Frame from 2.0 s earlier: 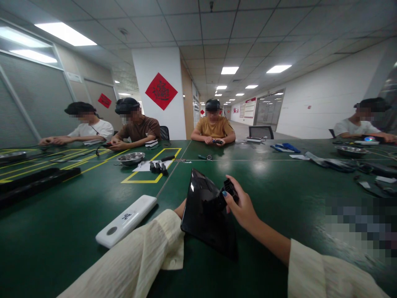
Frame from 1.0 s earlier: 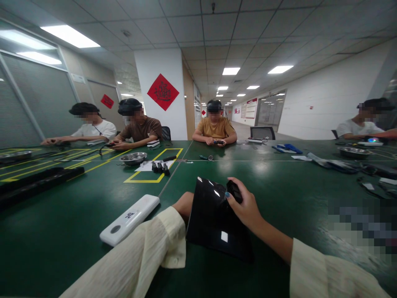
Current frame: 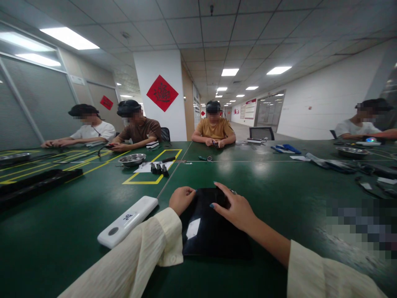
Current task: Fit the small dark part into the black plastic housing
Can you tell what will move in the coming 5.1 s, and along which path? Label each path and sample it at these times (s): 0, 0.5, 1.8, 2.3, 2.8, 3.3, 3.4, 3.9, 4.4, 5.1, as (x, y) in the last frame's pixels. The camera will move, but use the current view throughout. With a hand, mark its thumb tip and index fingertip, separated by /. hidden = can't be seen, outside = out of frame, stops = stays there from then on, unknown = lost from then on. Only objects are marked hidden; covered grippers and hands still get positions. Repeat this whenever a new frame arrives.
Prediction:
glossy black plastic housing: (215, 223) (214, 223) (216, 215) (223, 207) (230, 202) (230, 202) (230, 202) (230, 202) (230, 202) (240, 199)
small dark plastic part: (221, 197) (218, 192) (220, 193) (223, 186) (230, 183) (230, 183) (230, 183) (230, 183) (230, 183) (240, 179)
left hand: (195, 192)/(195, 195) (198, 191)/(198, 193) (195, 191)/(195, 185) (194, 188)/(194, 184) (191, 190)/(192, 190) (192, 189)/(193, 193) stops
right hand: (214, 204)/(215, 184) (221, 216)/(214, 197) (214, 261)/(195, 237) (216, 238)/(200, 220) (220, 224)/(209, 207) (211, 223)/(211, 201) (211, 224)/(210, 203) (213, 213)/(212, 202) (212, 227)/(213, 202) (218, 216)/(219, 197)

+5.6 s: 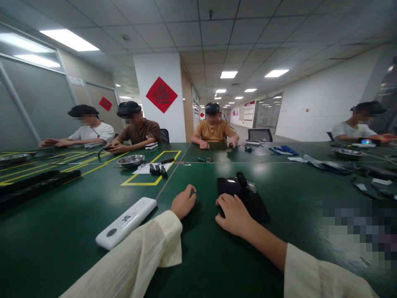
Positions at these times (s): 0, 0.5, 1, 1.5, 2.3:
glossy black plastic housing: (243, 199) (265, 189) (275, 184) (284, 185) (298, 186)
small dark plastic part: (242, 180) (264, 174) (275, 171) (285, 171) (299, 172)
left hand: (194, 195)/(195, 194) (194, 195)/(196, 194) (194, 189)/(193, 197) (198, 191)/(192, 203) (200, 194)/(196, 203)
right hand: (219, 214)/(217, 206) (242, 197)/(240, 190) (256, 191)/(253, 184) unknown

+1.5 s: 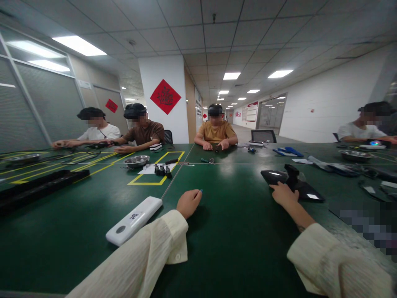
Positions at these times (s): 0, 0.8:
glossy black plastic housing: (289, 186) (303, 187)
small dark plastic part: (289, 173) (304, 173)

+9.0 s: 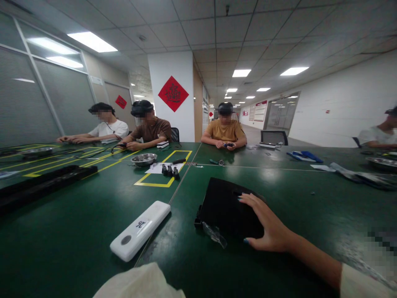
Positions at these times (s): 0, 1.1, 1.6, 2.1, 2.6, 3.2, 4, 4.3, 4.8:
glossy black plastic housing: (231, 210) (236, 219) (236, 219) (236, 219) (236, 219) (236, 218) (239, 214) (239, 211) (236, 205)
right hand: (250, 239)/(242, 201) (309, 196)/(307, 199) (271, 198)/(264, 196) (266, 204)/(255, 197) (268, 203)/(256, 195) (260, 211)/(248, 203) (260, 209)/(249, 196) (260, 208)/(251, 193) (246, 237)/(243, 196)

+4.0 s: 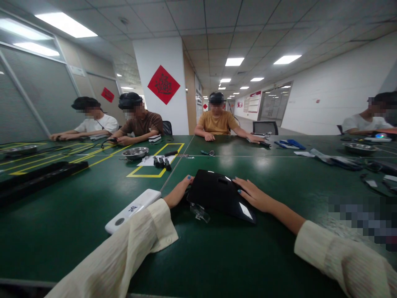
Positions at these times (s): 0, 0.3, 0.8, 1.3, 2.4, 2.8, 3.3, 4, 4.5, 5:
glossy black plastic housing: (220, 195) (220, 193) (216, 188) (217, 181) (233, 190) (233, 190) (233, 190) (227, 197) stops
small dark plastic part: (194, 204) (194, 204) (194, 204) (199, 199) (205, 189) (203, 196) (215, 198) (240, 172) (226, 177) (225, 174)
small clear plastic bag: (200, 213) (200, 213) (200, 213) (202, 210) (210, 190) (202, 180) (204, 190) hidden hidden hidden
left hand: (192, 177)/(199, 184) (189, 177)/(197, 182) (192, 179)/(199, 178) (202, 209)/(206, 192) (205, 187)/(202, 178) (191, 177)/(211, 185) (199, 181)/(218, 183) (205, 186)/(209, 186) (203, 185)/(206, 187) (202, 185)/(205, 187)
right hand: (240, 192)/(233, 181) (241, 191)/(233, 178) (225, 213)/(224, 180) (223, 204)/(228, 176) (219, 206)/(214, 183) (216, 213)/(210, 188) (216, 208)/(209, 191) (239, 175)/(240, 170) (232, 179)/(228, 169) (231, 175)/(227, 169)

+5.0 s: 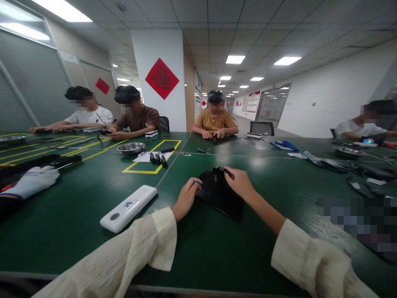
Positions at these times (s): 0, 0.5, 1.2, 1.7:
left hand: (199, 183)/(201, 185) (191, 180)/(194, 181) (194, 182)/(197, 184) (206, 189)/(210, 194)
right hand: (227, 175)/(223, 168) (251, 177)/(254, 181) (249, 186)/(255, 192) (242, 171)/(244, 179)

